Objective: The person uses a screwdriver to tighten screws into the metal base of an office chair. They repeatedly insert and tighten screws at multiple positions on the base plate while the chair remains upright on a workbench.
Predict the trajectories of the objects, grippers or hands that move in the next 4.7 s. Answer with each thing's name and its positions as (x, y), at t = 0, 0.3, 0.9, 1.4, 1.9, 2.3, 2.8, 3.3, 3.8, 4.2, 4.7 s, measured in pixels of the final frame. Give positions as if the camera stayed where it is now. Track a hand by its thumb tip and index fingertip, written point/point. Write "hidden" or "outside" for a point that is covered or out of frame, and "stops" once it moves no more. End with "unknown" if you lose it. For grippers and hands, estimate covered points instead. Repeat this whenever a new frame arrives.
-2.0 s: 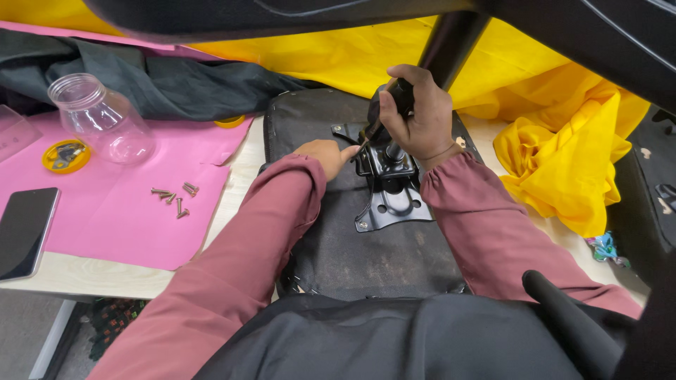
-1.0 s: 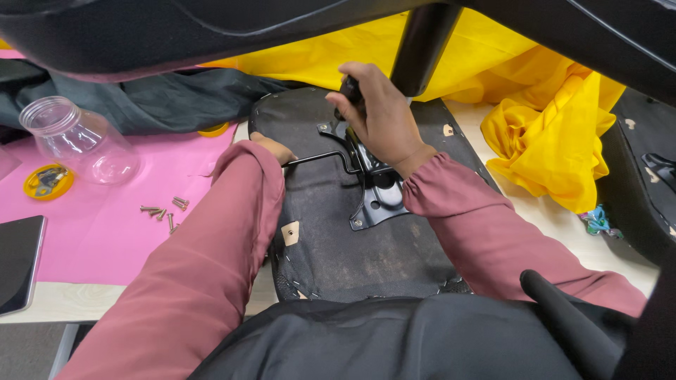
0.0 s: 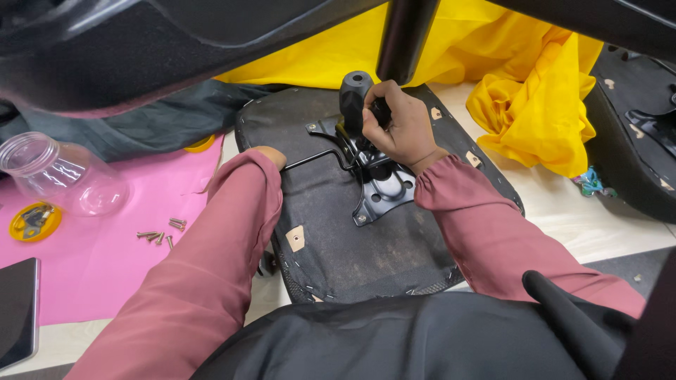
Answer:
black-handled screwdriver: (376, 116) (368, 116) (376, 122) (382, 124) (396, 123) (363, 134) (331, 102) (333, 93) stops
black star-shaped chair base: (417, 2) outside outside outside outside outside outside outside outside outside outside
left hand: (266, 155)/(253, 153) (279, 144)/(267, 138) (357, 105)/(357, 62) (362, 103)/(354, 66) (350, 87)/(336, 32) (306, 139)/(308, 121) (306, 149)/(306, 129) (322, 123)/(320, 116) (313, 135)/(316, 118) (300, 89)/(271, 64) (317, 23)/(310, 31)
right hand: (364, 112)/(372, 100) (354, 115)/(366, 101) (361, 118)/(371, 107) (366, 116)/(379, 109) (392, 92)/(419, 95) (353, 133)/(364, 118) (323, 75)/(331, 69) (322, 79)/(328, 70) (320, 77)/(329, 69) (316, 82)/(324, 72) (321, 87)/(322, 70)

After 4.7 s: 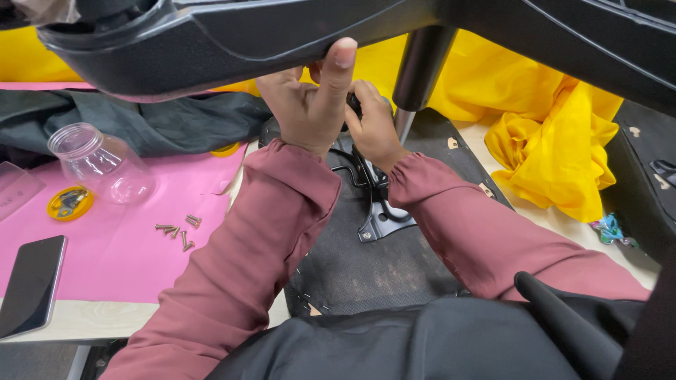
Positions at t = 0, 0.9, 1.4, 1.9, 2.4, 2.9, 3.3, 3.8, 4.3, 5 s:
black-handled screwdriver: (352, 110) (350, 112) (347, 114) (343, 114) (342, 112) (341, 112) (342, 113) (341, 114) (331, 115) (330, 110)
left hand: (346, 51)/(338, 57) (329, 40)/(322, 37) (338, 102)/(334, 81) (324, 164)/(321, 145) (331, 174)/(320, 144) (334, 161)/(324, 148) (339, 163)/(317, 153) (350, 161)/(321, 151) (343, 122)/(334, 113) (331, 120)/(337, 106)
right hand: (341, 106)/(343, 91) (339, 105)/(345, 99) (345, 98)/(347, 88) (340, 97)/(344, 87) (338, 97)/(344, 87) (335, 99)/(339, 86) (336, 98)/(338, 85) (328, 105)/(323, 72) (325, 114)/(317, 85) (325, 104)/(323, 66)

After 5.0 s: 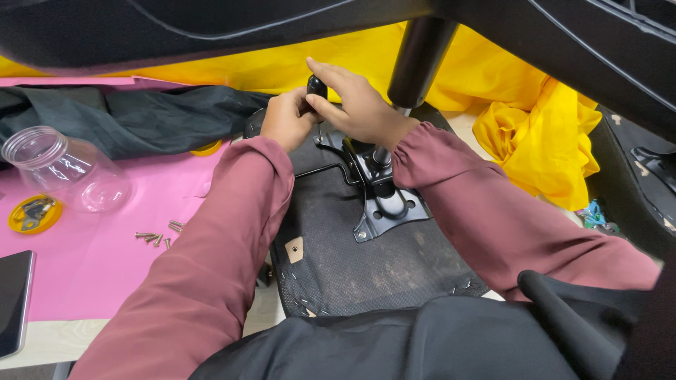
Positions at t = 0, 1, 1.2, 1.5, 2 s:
black-handled screwdriver: (317, 103) (311, 105) (309, 107) (302, 109) (300, 111)
left hand: (318, 114)/(324, 99) (317, 119)/(316, 95) (315, 119)/(313, 95) (312, 119)/(304, 91) (311, 121)/(305, 94)
right hand: (311, 98)/(307, 57) (308, 97)/(300, 72) (308, 97)/(290, 74) (301, 101)/(287, 77) (296, 106)/(288, 86)

